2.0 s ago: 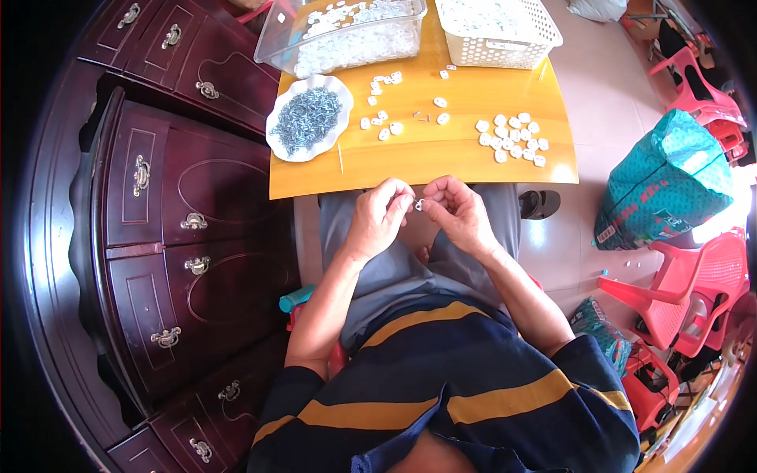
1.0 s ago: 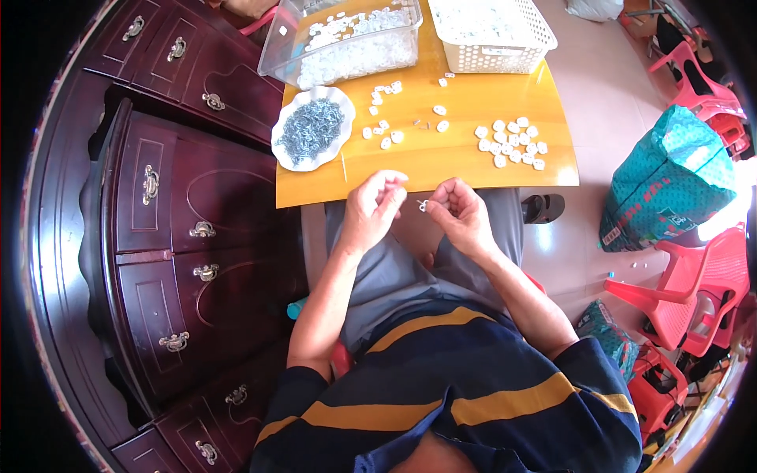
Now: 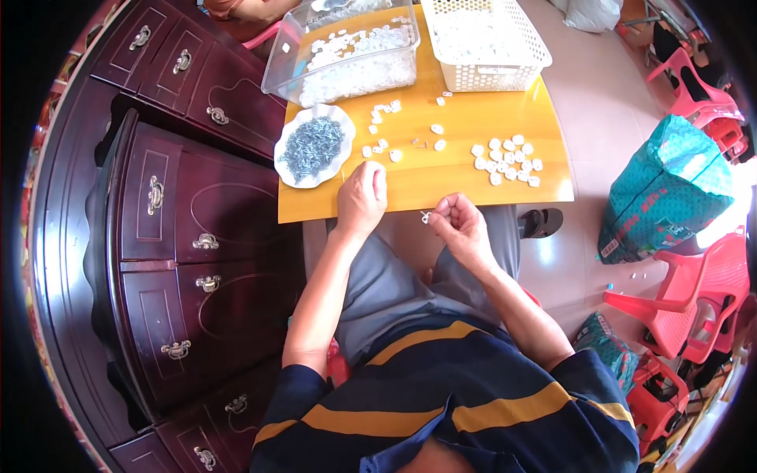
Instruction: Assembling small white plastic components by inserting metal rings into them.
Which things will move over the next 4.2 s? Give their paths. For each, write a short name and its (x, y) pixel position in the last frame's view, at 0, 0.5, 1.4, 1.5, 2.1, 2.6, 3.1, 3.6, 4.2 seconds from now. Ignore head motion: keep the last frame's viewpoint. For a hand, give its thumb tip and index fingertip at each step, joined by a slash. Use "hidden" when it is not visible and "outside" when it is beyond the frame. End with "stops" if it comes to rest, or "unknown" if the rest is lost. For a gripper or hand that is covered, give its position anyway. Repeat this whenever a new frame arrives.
white oval plastic housing: (394, 181) (406, 205) (404, 209) (405, 209) (403, 203) (407, 212) (413, 216) (417, 219) (419, 219)
left hand: (381, 172)/(379, 173) (408, 209)/(411, 199) (406, 211)/(411, 203) (404, 210)/(408, 204) (403, 207)/(406, 203) (407, 214)/(410, 203) (411, 220)/(417, 206) (416, 223)/(424, 211) (419, 221)/(427, 210)

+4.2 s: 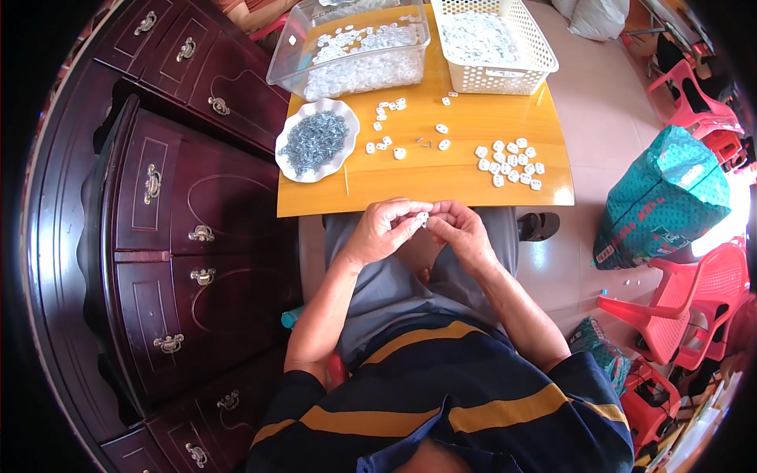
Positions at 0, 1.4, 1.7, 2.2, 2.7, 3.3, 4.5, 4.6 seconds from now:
left hand: (421, 220)/(429, 209) (431, 225)/(434, 210) (437, 220)/(437, 208) (440, 187)/(435, 178) (426, 149)/(423, 143) (394, 193)/(390, 192) (374, 212)/(375, 209) (371, 209)/(372, 207)
right hand: (432, 219)/(430, 212) (438, 213)/(429, 222) (440, 209)/(432, 218) (421, 228)/(416, 236) (418, 239)/(414, 244) (429, 222)/(424, 225) (391, 151)/(393, 147) (391, 154)/(395, 151)

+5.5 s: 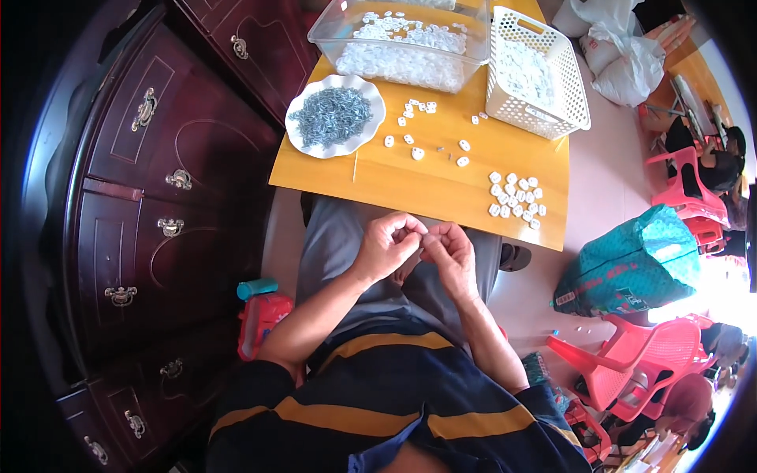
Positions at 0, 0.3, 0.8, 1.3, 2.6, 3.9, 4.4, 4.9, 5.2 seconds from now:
white oval plastic housing: (389, 141) (389, 141) (389, 141) (389, 141) (389, 141) (389, 141) (395, 167) (407, 198) (414, 220)
small white plastic insert: (419, 214) (423, 237) (422, 235) (418, 235) (418, 235) (428, 229) stops
small metal ring: hidden hidden (419, 234) (417, 234) (419, 235) (429, 228) stops
left hand: (416, 237)/(423, 234) (417, 234)/(421, 234) (414, 233)/(418, 227) (411, 234)/(416, 229) (412, 233)/(419, 223) (382, 166)/(382, 138) (394, 170)/(393, 162) (402, 197)/(408, 189) (407, 217)/(417, 206)

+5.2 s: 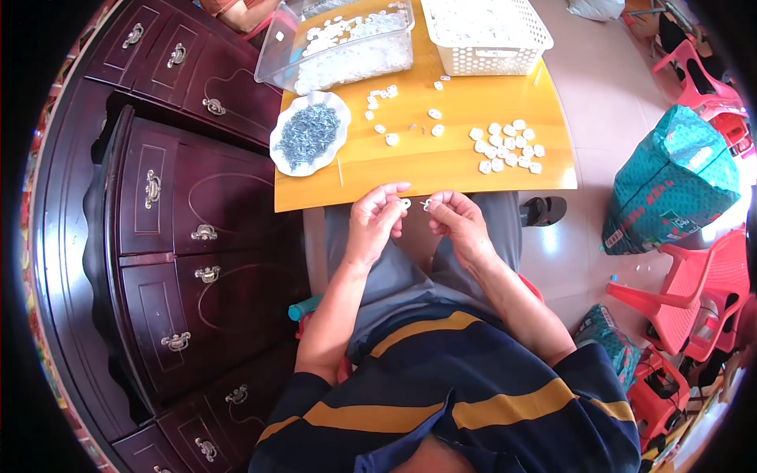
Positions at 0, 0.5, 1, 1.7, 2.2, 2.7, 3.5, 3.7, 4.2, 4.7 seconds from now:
white oval plastic housing: (405, 203) (424, 212) (420, 214) (410, 206) stops
left hand: (401, 202)/(408, 189) (425, 216)/(428, 204) (427, 222)/(422, 208) (413, 215)/(410, 202) stops

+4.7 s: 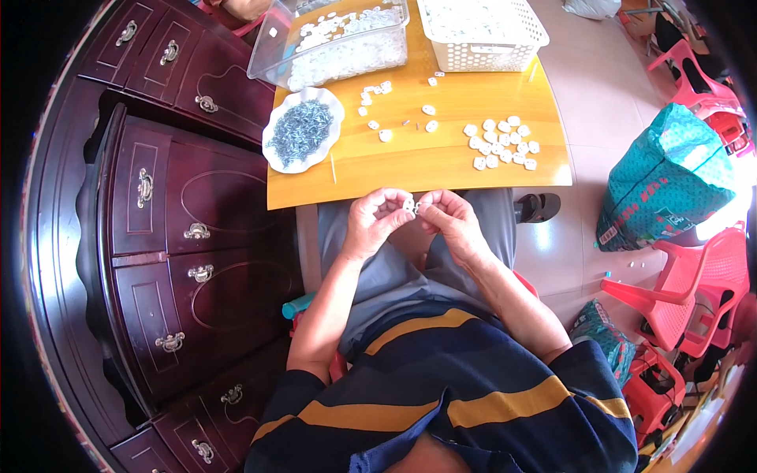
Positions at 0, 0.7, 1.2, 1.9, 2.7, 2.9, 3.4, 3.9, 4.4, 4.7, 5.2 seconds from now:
white oval plastic housing: (409, 205) (411, 206) (413, 204) (415, 205) (417, 203) (419, 203) (415, 206) (418, 203) (419, 203) (420, 200) (467, 176)
left hand: (411, 212)/(409, 199) (413, 215)/(411, 202) (414, 213)/(411, 202) (417, 214)/(414, 201) (421, 215)/(419, 195) (423, 213)/(422, 186) (420, 213)/(420, 193) (421, 208)/(424, 194) (422, 207)/(424, 194) (425, 206)/(427, 190) (409, 149)/(405, 124)

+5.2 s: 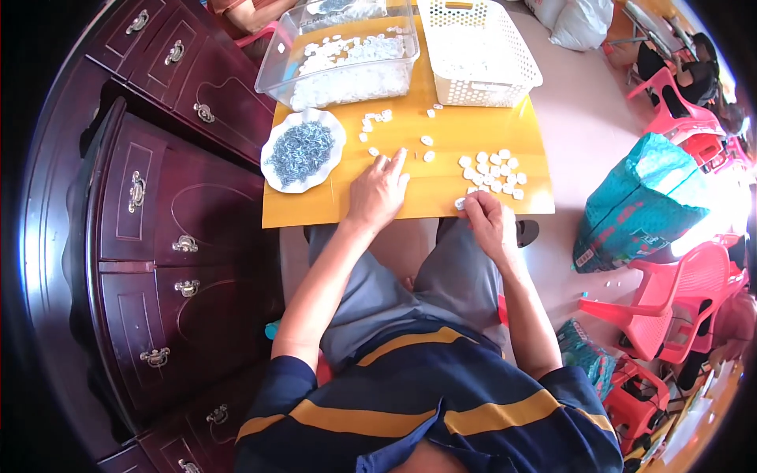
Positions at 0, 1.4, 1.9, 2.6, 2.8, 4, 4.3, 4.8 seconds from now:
left hand: (407, 176)/(404, 151) (400, 221)/(398, 217) (405, 232)/(400, 229) (402, 223)/(399, 224) (401, 222)/(399, 226) (387, 236)/(386, 241) stops
right hand: (469, 197)/(465, 204) (428, 214)/(431, 214) (416, 223)/(414, 231) (413, 226)/(413, 227) (422, 207)/(423, 211) (404, 157)/(406, 152) (391, 157)/(397, 152) (388, 169)/(393, 165)

